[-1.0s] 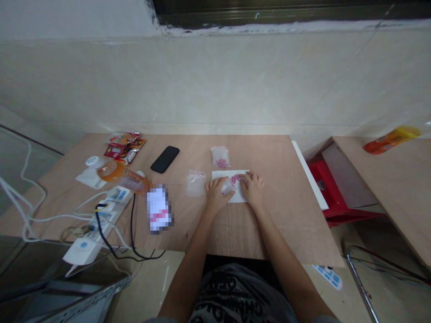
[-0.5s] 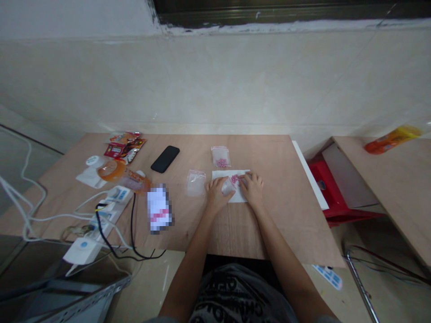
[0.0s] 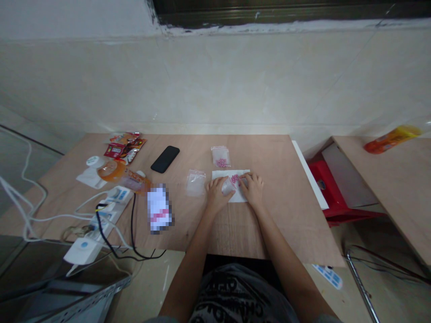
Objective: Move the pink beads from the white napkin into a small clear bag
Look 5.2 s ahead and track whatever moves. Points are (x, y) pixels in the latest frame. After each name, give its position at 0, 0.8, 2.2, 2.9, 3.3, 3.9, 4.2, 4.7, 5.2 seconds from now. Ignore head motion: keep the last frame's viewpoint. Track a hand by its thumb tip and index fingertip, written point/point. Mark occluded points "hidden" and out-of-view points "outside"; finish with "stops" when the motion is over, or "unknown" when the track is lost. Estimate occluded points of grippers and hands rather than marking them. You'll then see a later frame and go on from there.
small clear zip bag: (228, 187) (228, 187) (228, 186) (228, 187) (228, 187) (227, 186) (227, 186) (228, 195) (229, 200)
left hand: (234, 192)/(229, 178) (234, 192)/(229, 178) (234, 192)/(229, 178) (233, 191)/(229, 178) (233, 191)/(229, 178) (233, 191)/(229, 178) (234, 193)/(225, 175) (227, 184)/(224, 187) (232, 190)/(228, 191)
right hand: (240, 180)/(240, 179) (240, 185)/(240, 183) (236, 183)/(234, 182) (238, 179)/(238, 180) (239, 180)/(239, 180) (233, 187)/(233, 187) (235, 187)/(235, 186) stops

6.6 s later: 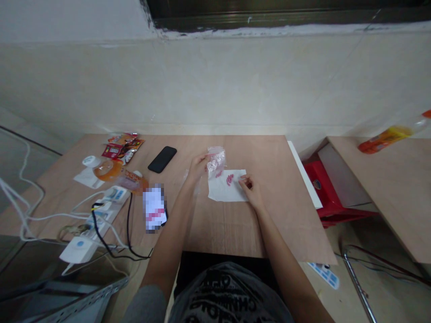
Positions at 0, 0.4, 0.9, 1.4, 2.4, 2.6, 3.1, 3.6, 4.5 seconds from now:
small clear zip bag: (215, 164) (217, 153) (217, 158) stops
small clear zip bag: (194, 182) (194, 182) (194, 182) (194, 178) (218, 184) stops
left hand: (213, 156)/(215, 159) (214, 142)/(216, 146) (197, 153)/(194, 150) (202, 177)/(186, 173) (223, 188)/(215, 177) (224, 189)/(217, 177) (226, 191)/(220, 178) (227, 192)/(221, 179) (225, 190)/(218, 177)
right hand: (240, 181)/(241, 179) (241, 180)/(241, 181) (240, 181)/(240, 181) (240, 182)/(239, 182) (230, 185)/(232, 185) (229, 186)/(231, 185) (230, 185)/(230, 185) (229, 186)/(227, 184) (230, 182)/(232, 183)

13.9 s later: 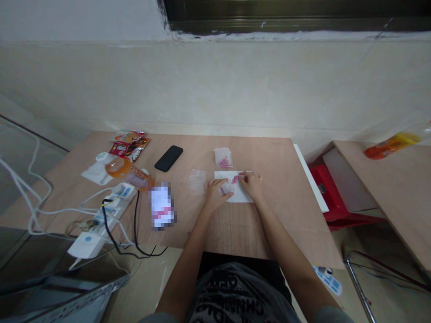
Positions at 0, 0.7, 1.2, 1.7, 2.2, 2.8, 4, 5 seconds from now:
small clear zip bag: (227, 188) (227, 188) (227, 188) (227, 195) (233, 199) (235, 197) (236, 195) (224, 154)
left hand: (232, 194)/(228, 180) (233, 194)/(229, 180) (232, 194)/(228, 180) (227, 191)/(222, 180) (228, 189)/(223, 185) (237, 191)/(232, 183) (236, 189)/(229, 181) (218, 147)/(217, 143)
right hand: (240, 176)/(239, 176) (235, 181)/(234, 183) (231, 186)/(232, 191) (235, 190)/(235, 190) unknown

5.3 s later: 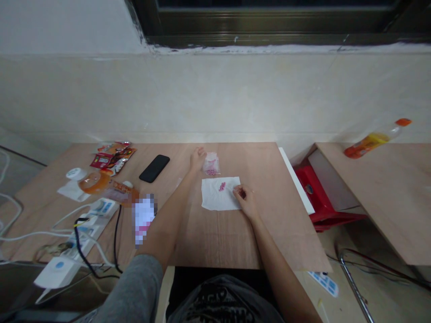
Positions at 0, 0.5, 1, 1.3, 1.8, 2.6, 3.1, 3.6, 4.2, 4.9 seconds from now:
small clear zip bag: (185, 191) (185, 191) (189, 184) (202, 187) (212, 189) stops
left hand: (205, 154)/(203, 149) (186, 180)/(176, 176) (196, 183)/(183, 178) (207, 187)/(199, 177) (217, 195)/(212, 184) stops
right hand: (233, 191)/(234, 191) (234, 191)/(233, 193) (234, 192)/(233, 193) (233, 192)/(233, 193) (230, 185)/(228, 182) (226, 184)/(225, 182) (226, 184)/(224, 185) (219, 189)/(217, 189) (227, 185)/(225, 182) (225, 185)/(224, 186)

